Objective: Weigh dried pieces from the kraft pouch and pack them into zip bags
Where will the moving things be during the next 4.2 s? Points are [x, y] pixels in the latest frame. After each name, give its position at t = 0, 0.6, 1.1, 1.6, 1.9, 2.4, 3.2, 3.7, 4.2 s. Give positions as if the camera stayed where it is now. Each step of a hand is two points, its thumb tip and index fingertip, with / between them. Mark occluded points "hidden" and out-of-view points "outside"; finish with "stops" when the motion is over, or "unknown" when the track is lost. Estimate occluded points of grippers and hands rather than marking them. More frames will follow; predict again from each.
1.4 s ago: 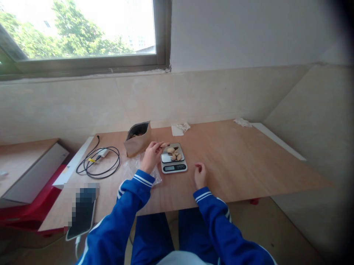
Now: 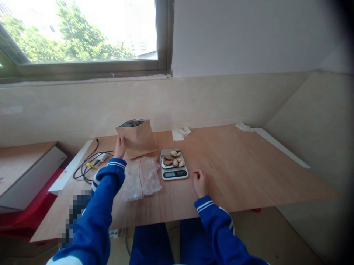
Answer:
clear zip bag with red seal: hidden hidden [133, 176] [132, 175] [150, 182] [156, 181] [164, 180] [163, 181] [155, 177]
left hand: [125, 138]/[125, 137] [135, 172]/[138, 167] [137, 183]/[136, 173] [135, 178]/[136, 174] [154, 184]/[154, 177] [150, 179]/[150, 169] [154, 175]/[151, 164] [166, 185]/[164, 169] [155, 173]/[150, 162]
right hand: [196, 175]/[193, 174] [196, 175]/[194, 173] [196, 175]/[193, 173] [193, 175]/[189, 174] [160, 180]/[158, 176] [163, 174]/[163, 174] [170, 159]/[169, 159] [163, 160]/[161, 159] [181, 163]/[179, 160]

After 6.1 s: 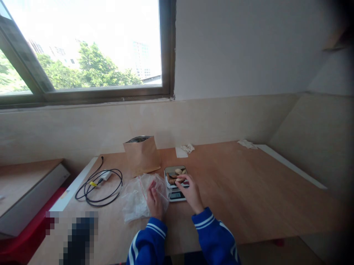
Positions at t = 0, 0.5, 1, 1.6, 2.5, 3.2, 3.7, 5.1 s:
clear zip bag with red seal: [159, 191] [159, 192] [159, 193] [159, 195] [158, 195] [158, 194] [160, 196] [173, 203]
thin brown dried piece: [173, 176] hidden hidden [172, 175] [162, 187] hidden hidden hidden
dark-edged pale dried piece: [179, 172] [179, 172] [179, 172] [179, 172] [179, 172] [177, 172] [158, 183] hidden
left hand: [153, 189]/[154, 182] [152, 189]/[153, 182] [150, 190]/[151, 183] [149, 189]/[151, 183] [150, 190]/[152, 183] [148, 190]/[150, 184] [149, 190]/[152, 182] [164, 203]/[161, 187]
right hand: [177, 181]/[178, 178] [178, 180]/[171, 174] [173, 184]/[170, 182] [171, 171]/[168, 169] [164, 182]/[163, 178] [177, 173]/[174, 168] [159, 185]/[159, 179] [173, 215]/[170, 193]

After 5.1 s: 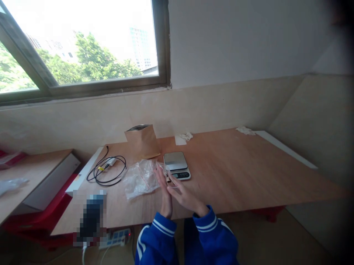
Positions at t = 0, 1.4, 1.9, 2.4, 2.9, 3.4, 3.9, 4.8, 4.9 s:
clear zip bag with red seal: [168, 180] [178, 188] [175, 183] [177, 183] [177, 184] [176, 186] stops
left hand: [161, 180]/[159, 168] [161, 179]/[163, 179] [160, 176]/[164, 175] [164, 177]/[166, 169] [161, 182]/[170, 178] [168, 184]/[170, 181] [170, 186]/[172, 183] [164, 184]/[163, 180] [163, 184]/[162, 182]
right hand: [168, 188]/[166, 172] [191, 175]/[186, 176] [190, 174]/[184, 169] [189, 174]/[184, 171] [169, 180]/[169, 180] [170, 178]/[169, 179] [170, 178]/[169, 182] [184, 184]/[188, 174] [186, 183]/[191, 173]

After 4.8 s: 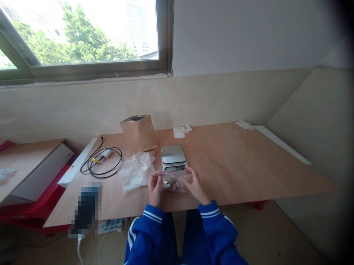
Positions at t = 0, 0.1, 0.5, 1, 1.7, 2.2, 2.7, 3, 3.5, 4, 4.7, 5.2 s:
left hand: [161, 177]/[160, 173] [160, 177]/[159, 175] [156, 178]/[157, 176] [156, 177]/[157, 175] [159, 180]/[158, 178] [159, 180]/[159, 179] [163, 182]/[164, 180] [163, 182]/[164, 180] [162, 181]/[162, 180] [163, 183]/[163, 182] [163, 182]/[164, 181] [165, 183]/[166, 179]
right hand: [182, 178]/[186, 167] [183, 176]/[189, 166] [185, 175]/[185, 174] [189, 174]/[188, 172] [192, 175]/[190, 173] [192, 175]/[191, 174] [187, 177]/[185, 177] [188, 177]/[187, 177] [187, 178]/[186, 178] [183, 179]/[181, 179] [183, 180]/[182, 181] [183, 179]/[180, 176]

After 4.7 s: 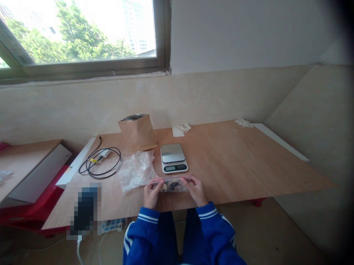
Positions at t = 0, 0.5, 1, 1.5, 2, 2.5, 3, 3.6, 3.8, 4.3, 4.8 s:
left hand: [163, 181]/[163, 180] [165, 183]/[165, 179] [163, 182]/[164, 180] [165, 184]/[165, 180] [165, 183]/[164, 180] [166, 185]/[166, 180] [167, 183]/[167, 181] [171, 185]/[171, 182] [170, 185]/[171, 184] stops
right hand: [182, 179]/[182, 180] [183, 178]/[179, 175] [182, 180]/[178, 178] [180, 180]/[179, 179] [180, 180]/[179, 180] [179, 181]/[176, 180] [177, 181]/[176, 180] [175, 183]/[173, 179] [174, 183]/[172, 181] stops

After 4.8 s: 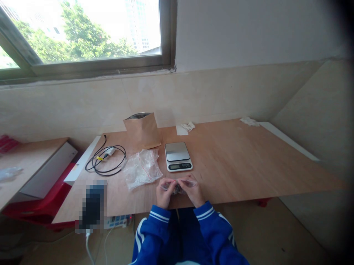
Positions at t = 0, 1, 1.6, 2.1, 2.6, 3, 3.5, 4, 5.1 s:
clear zip bag with red seal: [179, 186] [179, 185] [178, 186] [179, 187] [178, 186] [178, 185] [180, 185] [212, 157] [210, 157]
left hand: [175, 183]/[174, 183] [176, 183]/[175, 181] [174, 182]/[174, 182] [175, 182]/[174, 182] [173, 181]/[172, 182] [170, 179]/[172, 179] [165, 178]/[170, 181] [165, 177]/[172, 183] [139, 154]/[122, 149]
right hand: [179, 181]/[177, 181] [181, 179]/[180, 181] [178, 181]/[178, 181] [179, 181]/[180, 183] [181, 178]/[177, 180] [186, 175]/[181, 178] [196, 173]/[189, 179] [228, 145]/[227, 147] [202, 158]/[206, 152]

